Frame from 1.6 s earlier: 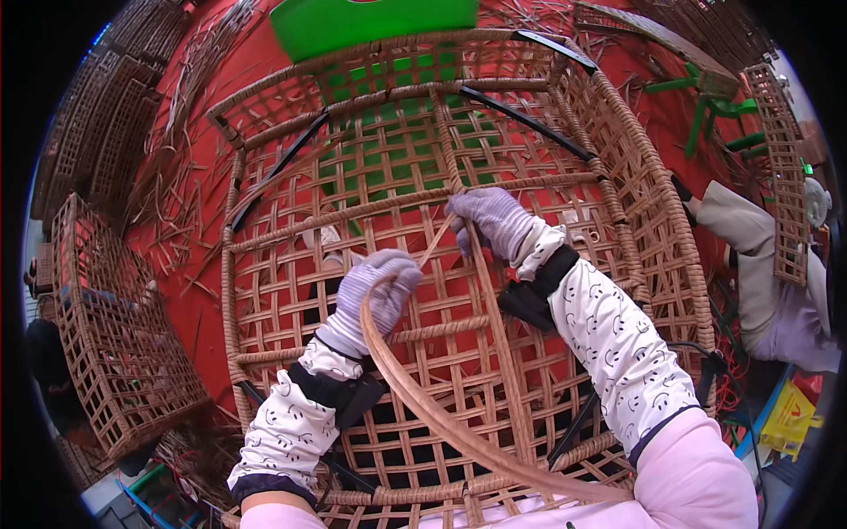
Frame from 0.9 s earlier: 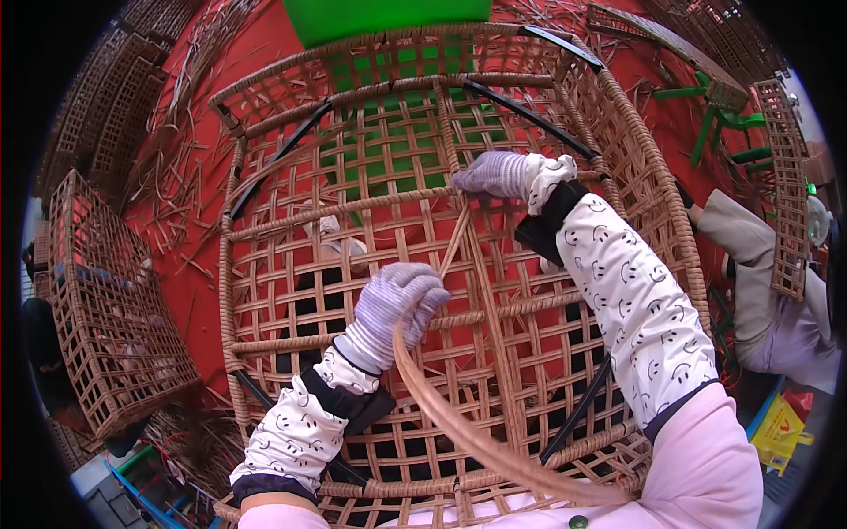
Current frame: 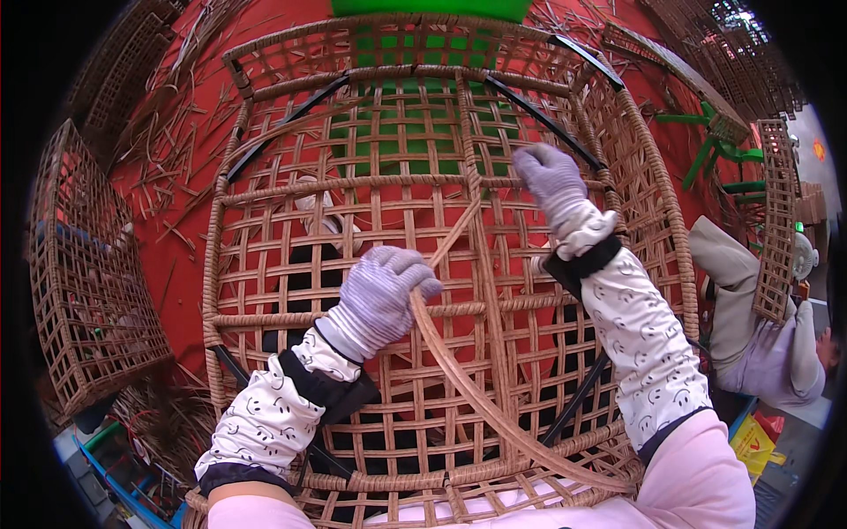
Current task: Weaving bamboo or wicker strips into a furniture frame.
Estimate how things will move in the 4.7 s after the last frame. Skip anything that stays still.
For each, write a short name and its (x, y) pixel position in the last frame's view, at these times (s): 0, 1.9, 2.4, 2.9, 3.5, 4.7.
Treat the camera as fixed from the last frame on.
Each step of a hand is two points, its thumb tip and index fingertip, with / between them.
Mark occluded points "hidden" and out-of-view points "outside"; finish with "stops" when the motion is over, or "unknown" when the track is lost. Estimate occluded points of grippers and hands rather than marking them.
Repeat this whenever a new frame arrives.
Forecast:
long flat tan wicker strip: (450, 368) hidden hidden (405, 271) (536, 355) (547, 93)
left hand: (426, 283)/(427, 279) (366, 158)/(352, 172) (445, 156)/(431, 169) (423, 162)/(409, 172) (465, 163)/(445, 173) (466, 170)/(450, 179)
right hand: (514, 155)/(513, 161) (421, 205)/(427, 211) (398, 204)/(392, 191) (430, 228)/(427, 216) (476, 197)/(490, 199) (576, 76)/(570, 49)

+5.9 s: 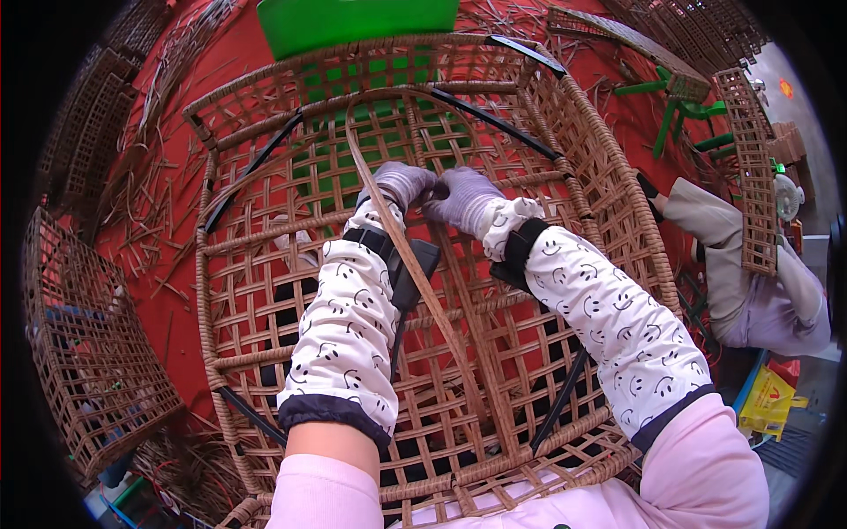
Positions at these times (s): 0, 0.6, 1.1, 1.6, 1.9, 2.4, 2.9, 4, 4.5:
long flat tan wicker strip: (397, 238) (398, 227) (387, 233) (385, 241) (370, 243) (398, 229) (379, 240) (406, 235) (380, 221)
left hand: (437, 188)/(418, 192) (438, 191)/(431, 184) (436, 189)/(421, 190) (424, 186)/(425, 184) (419, 188)/(411, 183) (436, 205)/(430, 213) (402, 211)/(404, 219) (382, 228)/(380, 230) (354, 247)/(346, 266)
right hand: (427, 204)/(441, 190) (427, 199)/(449, 200) (426, 193)/(445, 189) (422, 199)/(438, 194) (421, 196)/(440, 196) (420, 194)/(440, 190) (423, 189)/(433, 196) (416, 189)/(424, 187) (411, 191)/(422, 184)

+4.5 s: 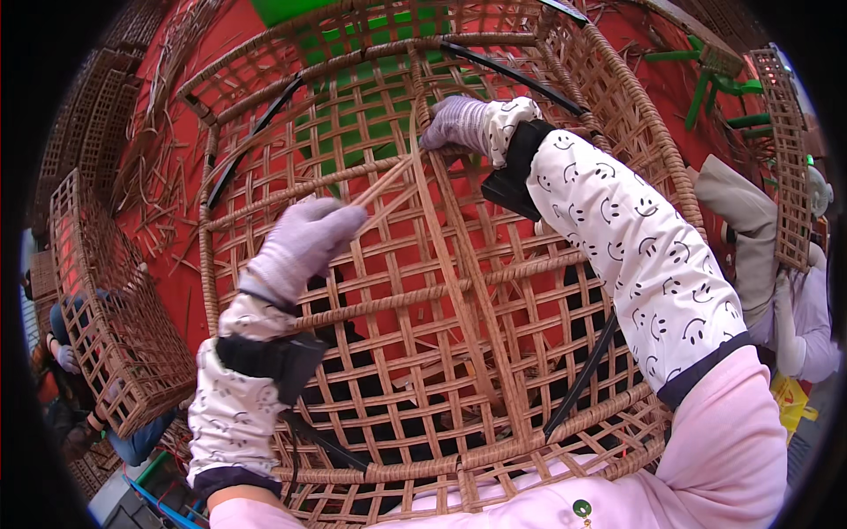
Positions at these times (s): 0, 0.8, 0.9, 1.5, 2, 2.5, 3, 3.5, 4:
long flat tan wicker strip: (390, 183) (406, 160) (396, 112) (421, 140) (389, 198) (514, 115) (500, 143) (518, 114) (493, 124)
left hand: (358, 212)/(351, 232) (393, 170)/(384, 147) (402, 162)/(398, 146) (411, 131)/(410, 126) (465, 174)/(460, 184) (435, 147)/(440, 146) (409, 129)/(414, 131) (463, 150)/(434, 140) (474, 151)/(451, 140)
right hand: (426, 150)/(438, 143) (422, 149)/(429, 137) (419, 148)/(428, 139) (419, 145)/(430, 132) (483, 153)/(488, 139) (551, 188)/(570, 182) (544, 164)/(550, 168) (560, 109)/(571, 107) (526, 111)/(542, 103)

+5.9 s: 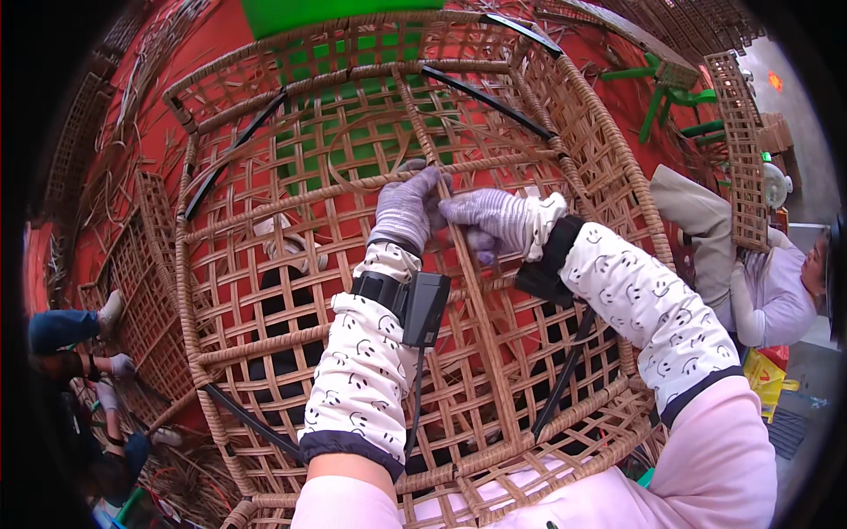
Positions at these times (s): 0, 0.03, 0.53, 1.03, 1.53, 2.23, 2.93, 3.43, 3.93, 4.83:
long flat tan wicker strip: (351, 132) (350, 133) (351, 132) (370, 114) (362, 127) (523, 149) (522, 149) (515, 148) (535, 193) (539, 230)
left hand: (432, 170)/(429, 166) (431, 170)/(428, 166) (426, 166)/(426, 165) (420, 161)/(422, 161) (422, 167)/(426, 163) (419, 160)/(434, 171) (414, 158)/(428, 172) (411, 159)/(427, 173) (417, 156)/(429, 164) (431, 176)/(430, 175)
right hand: (446, 206)/(444, 226) (446, 208)/(448, 225) (461, 242)/(460, 243) (491, 141)/(474, 132) (452, 129)/(439, 118) (466, 202)/(462, 184) (467, 166)/(459, 174) (464, 170)/(457, 177) (617, 166)/(624, 203) (575, 140)/(574, 147)

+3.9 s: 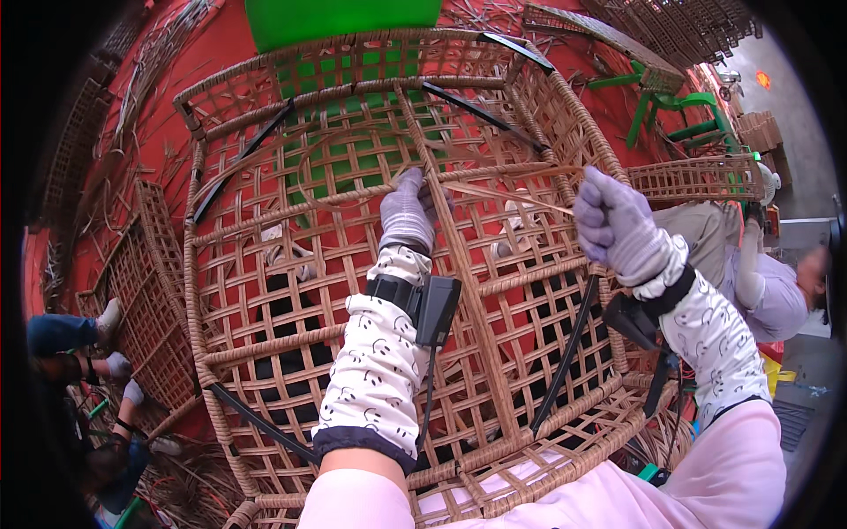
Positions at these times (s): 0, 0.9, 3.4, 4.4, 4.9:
long flat tan wicker strip: (523, 198) (528, 233) hidden hidden hidden
left hand: (412, 167)/(423, 175) (425, 186)/(424, 185) (418, 228)/(416, 216) (435, 238)/(428, 223) (431, 226)/(415, 218)
right hand: (597, 169)/(605, 202) (557, 147)/(557, 154) (443, 179)/(443, 184) (443, 178)/(442, 175) (424, 179)/(427, 185)

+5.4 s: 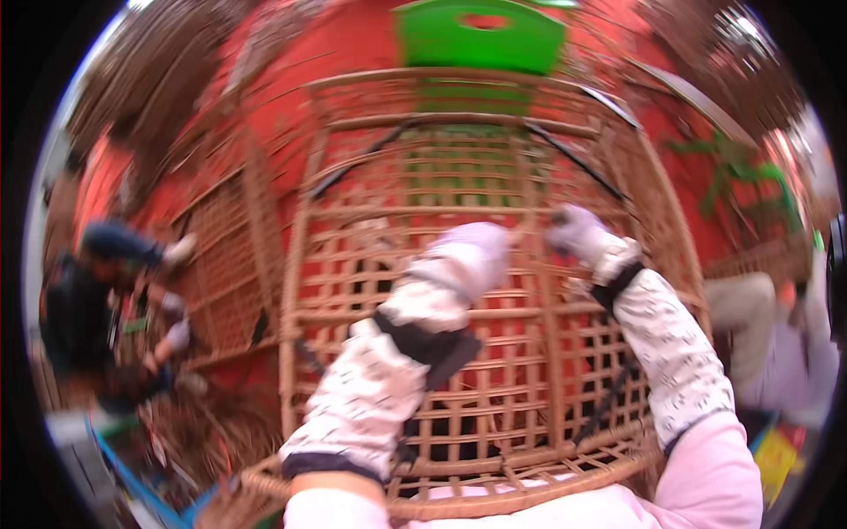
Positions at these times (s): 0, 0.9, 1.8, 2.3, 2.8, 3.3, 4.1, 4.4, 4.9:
long flat tan wicker strip: (523, 233) (457, 265) (469, 262) (478, 281) (482, 278) (464, 203) (596, 372) (699, 347) (552, 475)
left hand: (500, 261)/(501, 256) (394, 217)/(403, 198) (457, 215)/(438, 215) (463, 220)/(439, 215) (450, 218)/(436, 207) (460, 214)/(451, 189) (460, 224)/(461, 218) (454, 221)/(455, 214) (448, 215)/(453, 207)
right hand: (553, 236)/(553, 231) (445, 204)/(455, 206) (458, 219)/(449, 203) (460, 216)/(460, 212) (464, 211)/(462, 198) (468, 208)/(471, 203) (671, 494)/(656, 516) (796, 430)/(803, 429) unknown

